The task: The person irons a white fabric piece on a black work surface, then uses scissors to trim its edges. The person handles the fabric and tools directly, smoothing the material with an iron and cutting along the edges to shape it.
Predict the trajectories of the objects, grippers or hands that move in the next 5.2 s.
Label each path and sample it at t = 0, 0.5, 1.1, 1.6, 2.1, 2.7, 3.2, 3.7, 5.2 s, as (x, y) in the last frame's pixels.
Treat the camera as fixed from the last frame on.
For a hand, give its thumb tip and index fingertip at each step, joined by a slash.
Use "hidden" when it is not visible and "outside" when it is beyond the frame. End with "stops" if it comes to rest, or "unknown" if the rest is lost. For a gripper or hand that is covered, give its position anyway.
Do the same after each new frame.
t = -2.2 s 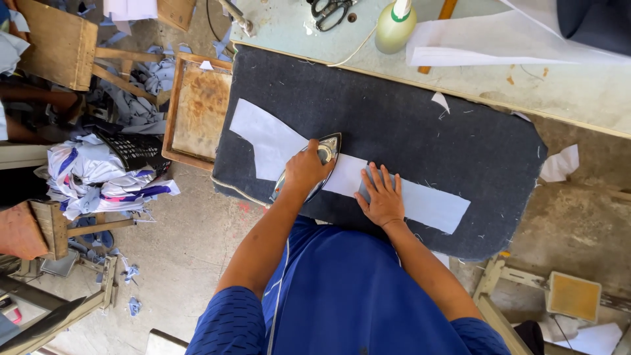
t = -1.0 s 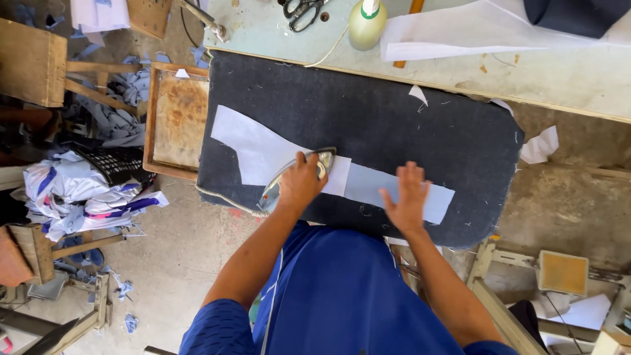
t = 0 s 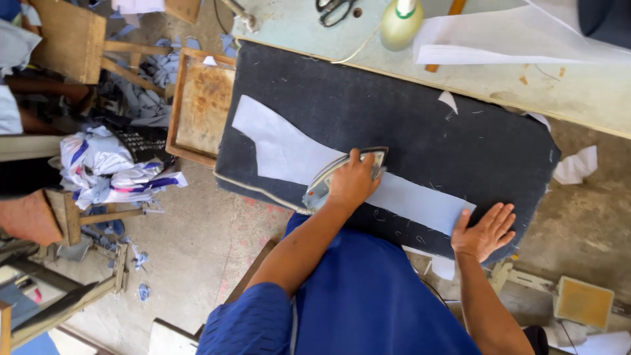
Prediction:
metal clothes iron: (345, 177) (340, 186) (286, 168) (257, 138) (252, 147) (233, 108) (250, 146) (246, 128) (319, 184)
left hand: (379, 178)/(370, 162) (374, 192)/(373, 170) (305, 157)/(293, 146) (273, 119)/(258, 112) (272, 130)/(258, 121) (255, 84)/(237, 77) (275, 131)/(265, 117) (270, 111)/(257, 99) (349, 179)/(341, 160)
right hand: (465, 209)/(502, 203) (466, 207)/(504, 203) (465, 207)/(502, 202) (424, 179)/(447, 166) (328, 165)/(345, 141) (329, 165)/(347, 140) (332, 177)/(350, 149) (334, 181)/(353, 154) (463, 203)/(503, 202)

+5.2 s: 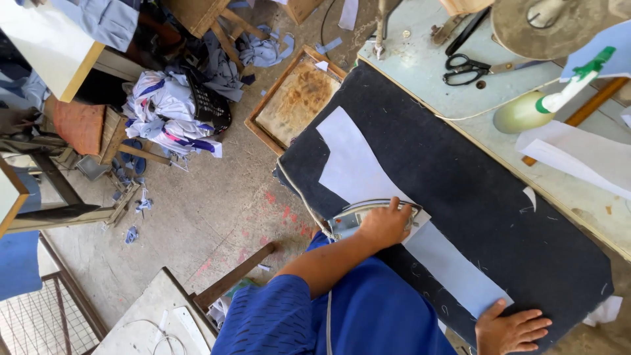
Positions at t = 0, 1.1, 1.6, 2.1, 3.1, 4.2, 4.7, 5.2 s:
metal clothes iron: (378, 220) (388, 217) (383, 216) (387, 223) (384, 233) (392, 227) (364, 176) (348, 182)
left hand: (410, 228)/(408, 207) (427, 227)/(428, 204) (415, 222)/(421, 210) (414, 241)/(419, 225) (411, 258)/(413, 240) (418, 249)/(420, 229) (388, 178)/(381, 161) (366, 183)/(360, 168)
right hand: (504, 298)/(542, 313) (505, 298)/(544, 311) (501, 294)/(539, 307) (498, 294)/(534, 305) (421, 261)/(421, 258) (487, 289)/(524, 300) (483, 297)/(507, 301) (447, 251)/(464, 244)

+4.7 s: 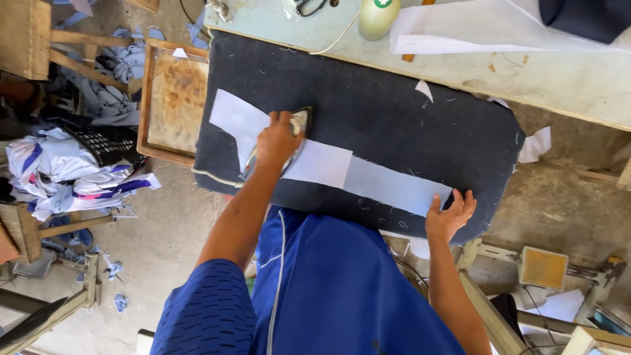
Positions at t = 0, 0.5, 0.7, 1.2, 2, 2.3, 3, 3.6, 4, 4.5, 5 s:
metal clothes iron: (279, 144) (267, 158) (251, 149) (205, 113) (217, 115) (213, 108) (222, 124) (241, 160) (214, 130) (218, 124) (257, 148)
white and light blue fabric piece: (328, 166) (328, 166) (328, 166) (323, 166) (312, 160) (315, 161) (323, 166) (324, 164) (326, 164) (312, 163) (329, 162)
left hand: (302, 135)/(288, 122) (285, 150)/(271, 139) (272, 135)/(257, 126) (229, 90)/(213, 83) (242, 96)/(227, 84) (236, 84)/(219, 77) (247, 107)/(230, 97) (264, 150)/(249, 140) (240, 109)/(224, 99) (244, 99)/(230, 83) (287, 133)/(274, 116)
right hand: (435, 198)/(455, 191) (386, 176)/(396, 162) (353, 162)/(360, 151) (357, 160)/(363, 156) (344, 162)/(363, 167) (343, 161)/(357, 171) (346, 166)/(356, 169) (347, 167)/(355, 170) (351, 166)/(362, 171) (343, 162)/(360, 163) (356, 161)/(365, 162)

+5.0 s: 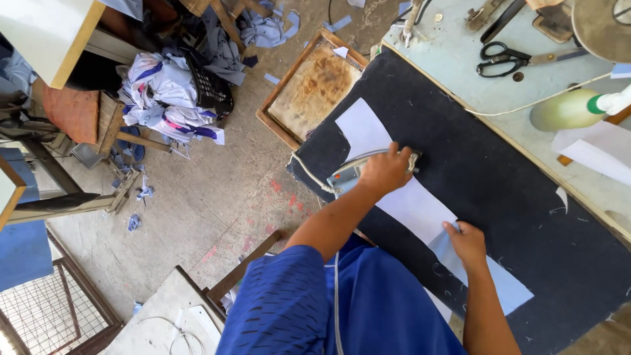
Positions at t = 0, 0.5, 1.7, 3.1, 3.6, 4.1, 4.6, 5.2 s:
metal clothes iron: (373, 172) (384, 203) (400, 221) (412, 216) (415, 224) (413, 226) (368, 173) (339, 118)
white and light blue fabric piece: (422, 213) (425, 216) (420, 207) (408, 213) (409, 215) (415, 211) stops
left hand: (408, 173)/(405, 153) (418, 207)/(416, 189) (437, 232)/(438, 212) (443, 229)/(439, 201) (448, 239)/(440, 210) (441, 241)/(438, 214) (393, 171)/(380, 150) (359, 101)/(340, 88)
right hand: (446, 224)/(451, 228) (458, 248)/(466, 250) (466, 252)/(478, 250) (511, 296)/(517, 295) (529, 296)/(539, 296) (477, 255)/(500, 250) (426, 229)/(458, 212) (438, 226)/(454, 217)

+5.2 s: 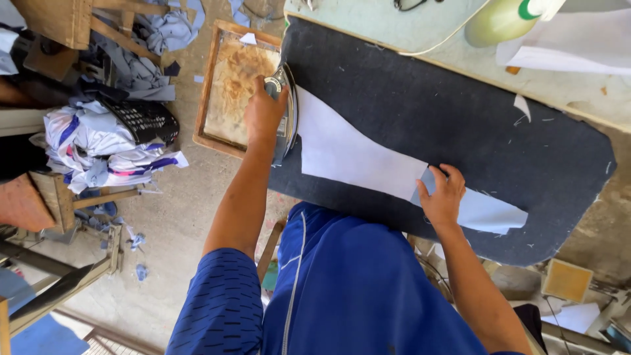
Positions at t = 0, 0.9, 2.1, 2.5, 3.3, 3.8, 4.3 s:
metal clothes iron: (278, 113) (302, 169) (329, 147) (341, 166) (384, 172) (406, 160) (407, 168)
white and light blue fabric piece: (391, 172) (391, 172) (390, 169) (387, 168) (387, 174) (382, 168) (377, 167)
left hand: (290, 87)/(265, 81) (317, 155)/(297, 145) (358, 138)/(340, 121) (370, 163)/(353, 144) (417, 169)/(401, 147) (436, 164)/(422, 140) (437, 172)/(423, 148)
right hand: (419, 179)/(431, 166) (426, 180)/(431, 173) (418, 172)/(424, 170) (418, 174)/(424, 171) (488, 213)/(498, 207) (507, 220)/(515, 217) (498, 216)/(505, 217)

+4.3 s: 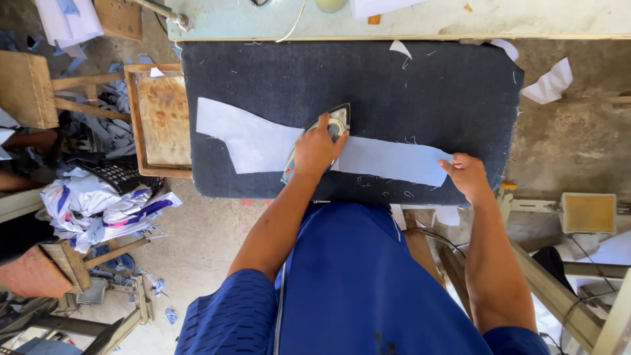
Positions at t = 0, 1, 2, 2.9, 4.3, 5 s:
metal clothes iron: (318, 143) (251, 154) (173, 108) (242, 161) (306, 134) (313, 150)
left hand: (347, 138)/(328, 120) (265, 137)/(245, 130) (179, 76)/(165, 72) (255, 141)/(236, 135) (326, 115)/(304, 107) (338, 137)/(316, 125)
right hand: (437, 163)/(448, 163) (325, 160)/(332, 132) (314, 157)/(330, 128) (382, 154)/(386, 140) (373, 151)/(376, 149) (362, 154)/(371, 141)

